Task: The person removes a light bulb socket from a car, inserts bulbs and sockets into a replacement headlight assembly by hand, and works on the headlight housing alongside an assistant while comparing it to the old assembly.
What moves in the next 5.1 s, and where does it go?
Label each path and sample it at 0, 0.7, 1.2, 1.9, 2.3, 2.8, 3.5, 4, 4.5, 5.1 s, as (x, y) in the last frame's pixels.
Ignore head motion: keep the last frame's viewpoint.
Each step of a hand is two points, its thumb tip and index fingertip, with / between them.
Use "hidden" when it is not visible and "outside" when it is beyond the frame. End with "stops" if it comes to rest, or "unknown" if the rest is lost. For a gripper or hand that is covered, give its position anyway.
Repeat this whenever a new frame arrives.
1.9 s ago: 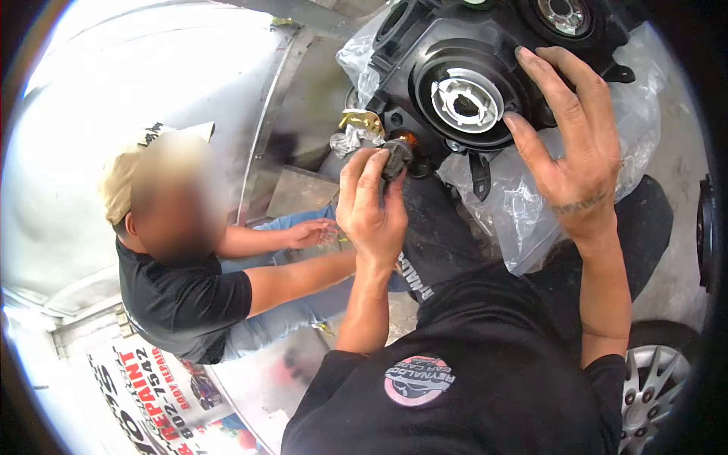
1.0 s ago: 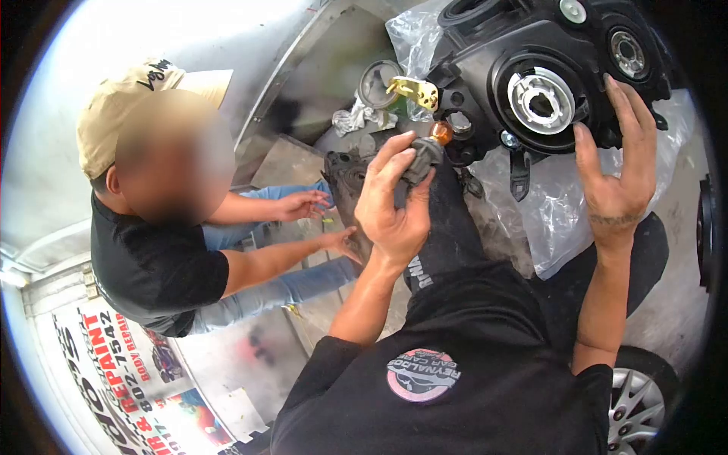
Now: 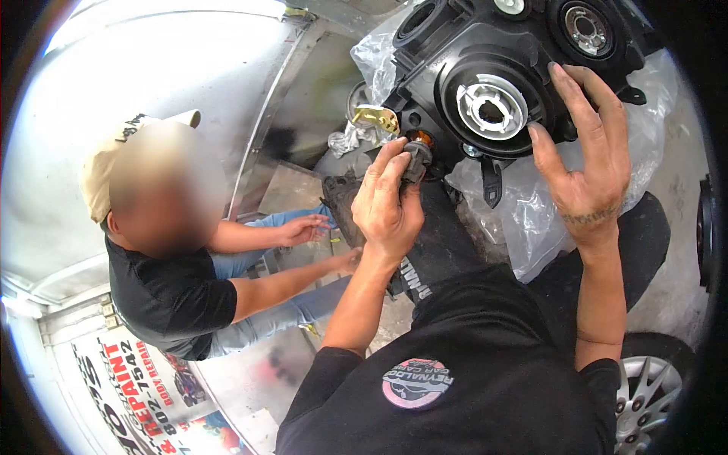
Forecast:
glossy black headlight assembly with gold bracket: (506, 68) (511, 67) (517, 74) (521, 76) (516, 84) (515, 85) (506, 73) (420, 80) (416, 78) (408, 75)
left hand: (413, 169)/(404, 152) (417, 158)/(406, 140) (415, 160)/(400, 140) (418, 163)/(401, 145) (415, 162)/(398, 149) (421, 164)/(404, 146) (431, 157)/(408, 144) (421, 183)/(375, 144) (417, 171)/(379, 116) (365, 110)/(380, 119)
right hand: (542, 124)/(552, 69) (546, 126)/(555, 66) (548, 130)/(558, 70) (553, 144)/(564, 80) (539, 141)/(552, 84) (548, 141)/(555, 82) (550, 138)/(557, 70) (439, 209)/(412, 163) (420, 172)/(397, 144) (422, 166)/(402, 144)

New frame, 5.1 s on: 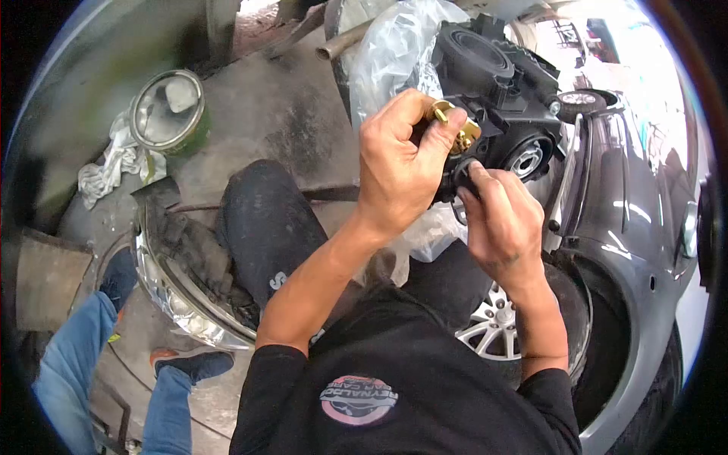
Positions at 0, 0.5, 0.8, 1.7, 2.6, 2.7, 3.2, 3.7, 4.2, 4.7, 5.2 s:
gray bulb socket with amber bulb: (465, 177) (466, 169) (468, 166) (471, 172) (475, 172) (471, 169) (457, 155) stops
glossy black headlight assembly with gold bracket: (498, 105) (501, 103) (502, 104) (498, 109) (510, 109) (516, 106) (547, 106) (519, 109) (492, 105) (430, 75) (431, 78)
dusty old headlight assembly: (191, 273) (191, 273) (191, 273) (191, 273) (191, 273) (191, 273) (191, 273) (191, 273) (191, 273) (191, 273) (205, 294)
left hand: (460, 115)/(446, 129) (461, 107)/(454, 122) (459, 106)/(452, 120) (458, 117)/(447, 135) (461, 112)/(456, 118) (459, 107)/(454, 118) (452, 94)/(442, 105) (445, 83)/(422, 60) (248, 231)/(229, 220) (252, 303)/(213, 301) (233, 290)/(175, 283)
right hand: (470, 191)/(473, 167) (469, 187)/(479, 156) (468, 178)/(477, 170) (464, 172)/(478, 180) (471, 169)/(485, 179) (474, 162)/(481, 175) (521, 188)/(533, 174) (553, 129)/(554, 115) (557, 128)/(571, 105) (527, 121)/(524, 106) (532, 119)/(529, 107)

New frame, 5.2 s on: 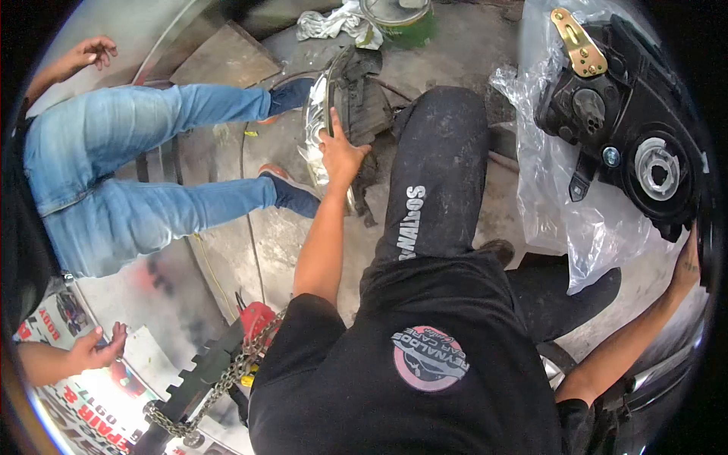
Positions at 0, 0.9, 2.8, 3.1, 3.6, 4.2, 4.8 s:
glossy black headlight assembly with gold bracket: (637, 123) (644, 122) (619, 139) (606, 136) (610, 138) (665, 138) (661, 139)
dusty old headlight assembly: (344, 125) (343, 113) (320, 118) (319, 116) (320, 118) (323, 121) (328, 121)
left hand: (368, 151)/(329, 109) (338, 130)/(314, 94) (295, 135)/(290, 107) (293, 135)/(289, 106) (294, 136)/(289, 106) (291, 138)/(285, 107) (298, 136)/(293, 105)

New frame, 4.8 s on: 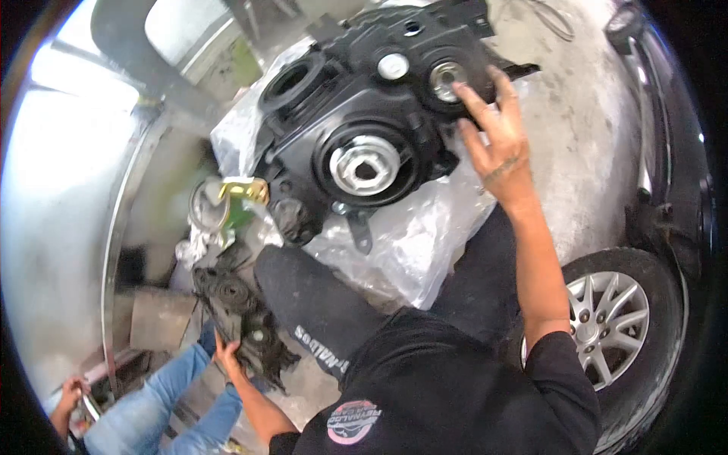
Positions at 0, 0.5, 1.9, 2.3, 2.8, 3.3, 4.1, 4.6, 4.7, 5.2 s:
glossy black headlight assembly with gold bracket: (370, 119) (341, 165) (425, 153) (414, 158) (422, 131) (460, 112) (484, 122) (469, 109) (473, 107) (487, 102)
dusty old headlight assembly: (242, 322) (236, 327) (238, 324) (238, 324) (236, 314) (233, 297) (236, 303) (252, 301) (252, 297) (242, 287)
left hand: (235, 344)/(218, 326) (230, 347)/(212, 328) (229, 348)/(215, 330) (229, 348)/(215, 329) (228, 338)/(213, 321) (224, 327)/(215, 306) (224, 331)/(218, 306) (233, 336)/(227, 308) (231, 332)/(226, 303) (216, 307)/(219, 278)
right hand: (470, 119)/(463, 82) (429, 156)/(432, 91) (493, 112)/(496, 95) (483, 121)/(487, 106) (504, 108)/(511, 85) (534, 107)/(532, 92) (530, 113)/(533, 94) (525, 122)/(534, 96) (523, 117)/(531, 91) (518, 105)/(521, 83)

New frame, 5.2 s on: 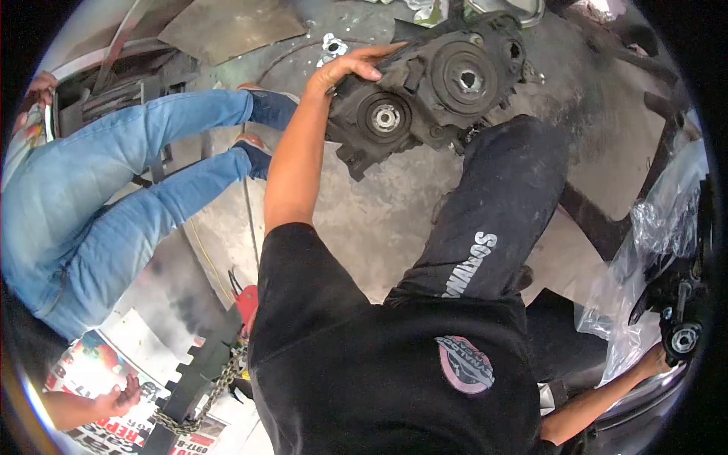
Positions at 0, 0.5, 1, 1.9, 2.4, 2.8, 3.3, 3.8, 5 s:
glossy black headlight assembly with gold bracket: (677, 301) (679, 295) (686, 259) (688, 257) (683, 249) (688, 248) hidden hidden hidden
dusty old headlight assembly: (427, 93) (426, 93) (426, 89) (442, 79) stops
left hand: (373, 79)/(405, 50) (387, 71)/(403, 48) (391, 62)/(399, 49) (430, 28)/(426, 38) (381, 112)/(382, 91) (399, 137)/(388, 107) (406, 138)/(393, 97) stops

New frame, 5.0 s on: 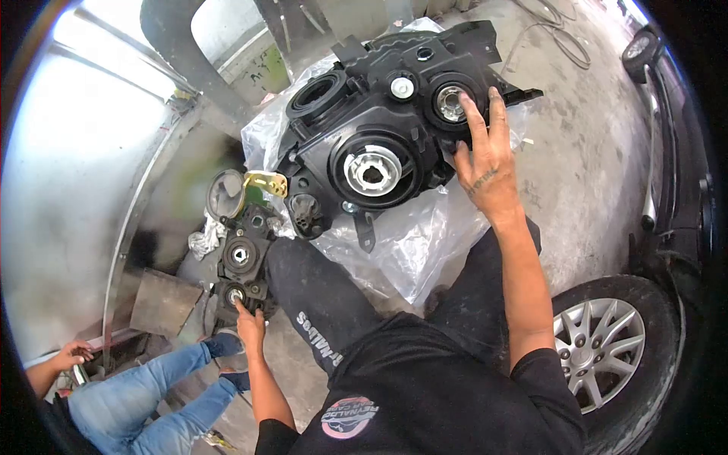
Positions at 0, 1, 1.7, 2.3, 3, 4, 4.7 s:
glossy black headlight assembly with gold bracket: (375, 125) (376, 122) (377, 121) (376, 121) (415, 113) (397, 119) (381, 105)
left hand: (258, 311)/(233, 297) (313, 294)/(299, 276) (380, 232)/(375, 202) (372, 232)/(372, 195) (428, 137)/(435, 93) (427, 86)/(428, 74) (450, 209)/(434, 186)
right hand: (472, 141)/(463, 94) (471, 107)/(446, 64) (484, 101)/(440, 65) (485, 115)/(486, 72) (485, 111)/(490, 96) (474, 103)/(482, 84) (479, 115)/(484, 96)

